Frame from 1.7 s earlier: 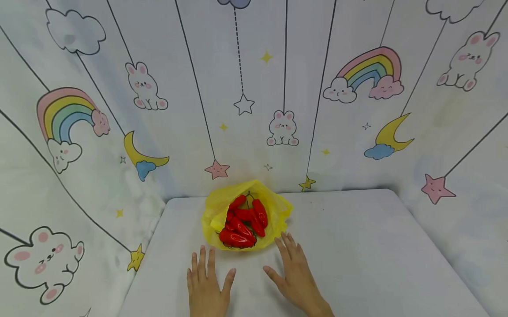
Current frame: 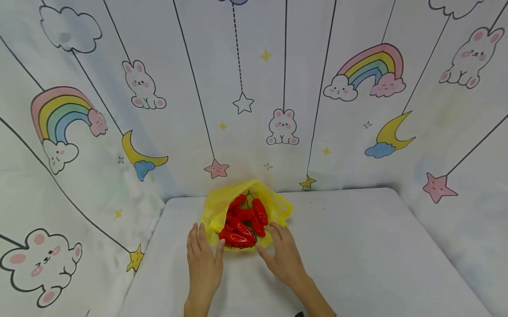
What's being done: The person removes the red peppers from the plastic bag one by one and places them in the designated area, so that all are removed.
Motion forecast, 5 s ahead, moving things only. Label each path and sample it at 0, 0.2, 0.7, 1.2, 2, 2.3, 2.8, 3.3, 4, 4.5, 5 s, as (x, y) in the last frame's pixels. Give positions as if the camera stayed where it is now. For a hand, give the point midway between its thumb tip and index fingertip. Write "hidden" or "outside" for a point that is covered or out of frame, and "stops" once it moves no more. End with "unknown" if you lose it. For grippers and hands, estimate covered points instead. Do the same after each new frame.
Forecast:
red pepper: (237, 239) (237, 239) (237, 239) (238, 239) (235, 240) (234, 240) (234, 241) (237, 241) (242, 234) (247, 228) (259, 217)
left hand: (213, 234) (212, 232) (215, 226) (219, 225) (217, 221) (215, 219) (212, 220) stops
right hand: (262, 239) (259, 238) (252, 238) (247, 239) (241, 246) (242, 247) (245, 250) (248, 249) (251, 245) (259, 239) (271, 230)

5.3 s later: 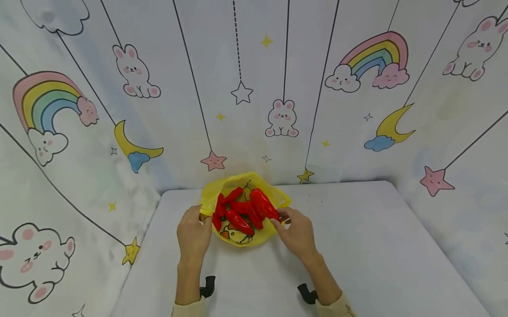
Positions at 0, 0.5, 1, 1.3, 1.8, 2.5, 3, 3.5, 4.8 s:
red pepper: (264, 205) (276, 202) (287, 201) (290, 201) (299, 201) (315, 199) (324, 200) (329, 202) (333, 209)
right hand: (275, 218) (286, 216) (294, 215) (298, 215) (306, 214) (323, 211) (331, 212) (336, 214) (340, 219)

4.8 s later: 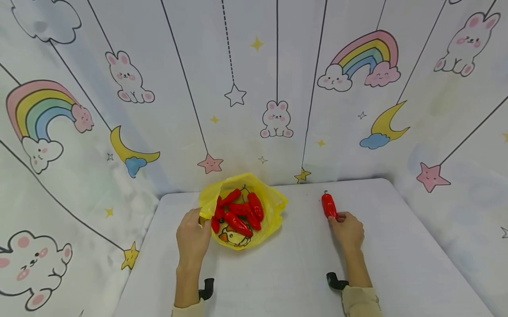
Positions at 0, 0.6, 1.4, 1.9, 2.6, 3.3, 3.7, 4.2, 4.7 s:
right hand: (337, 217) (342, 214) (334, 205) (321, 201) (286, 203) (263, 207) (256, 207) (247, 207) (245, 208)

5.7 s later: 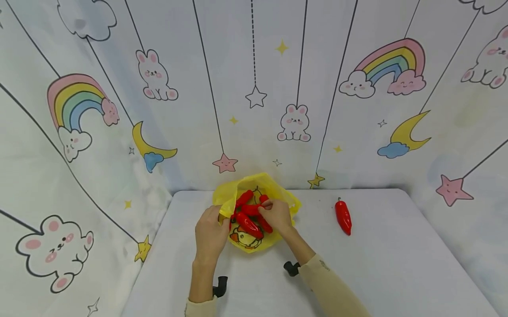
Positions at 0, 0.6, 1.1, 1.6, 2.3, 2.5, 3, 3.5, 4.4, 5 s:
red pepper: (253, 210) (257, 210) (261, 211) (269, 206) (282, 201) (287, 199) (296, 198) (305, 199) (318, 208) (328, 214)
right hand: (261, 209) (267, 208) (274, 208) (283, 206) (297, 205) (300, 205) (308, 206) (318, 207) (330, 215) (340, 222)

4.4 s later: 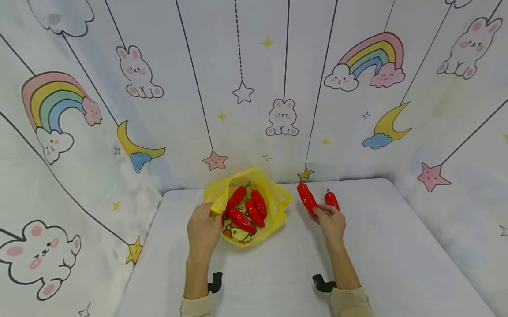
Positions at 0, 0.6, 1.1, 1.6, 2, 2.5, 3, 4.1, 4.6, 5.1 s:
red pepper: (308, 200) (318, 205) (322, 209) (325, 211) (322, 210) stops
right hand: (320, 206) (330, 212) (333, 215) (335, 217) (335, 219) (333, 219) (337, 215) (302, 183) (274, 187) (255, 194)

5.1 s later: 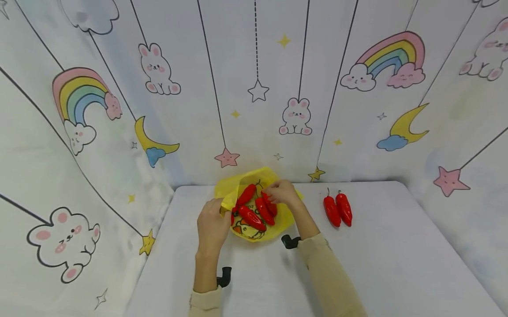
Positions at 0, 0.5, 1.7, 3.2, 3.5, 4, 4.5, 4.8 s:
red pepper: (252, 218) (252, 218) (251, 219) (251, 221) (251, 220) (250, 208) (258, 212) (264, 213)
right hand: (267, 192) (256, 197) (251, 212) (251, 216) (252, 217) (255, 214) (261, 210) (265, 208)

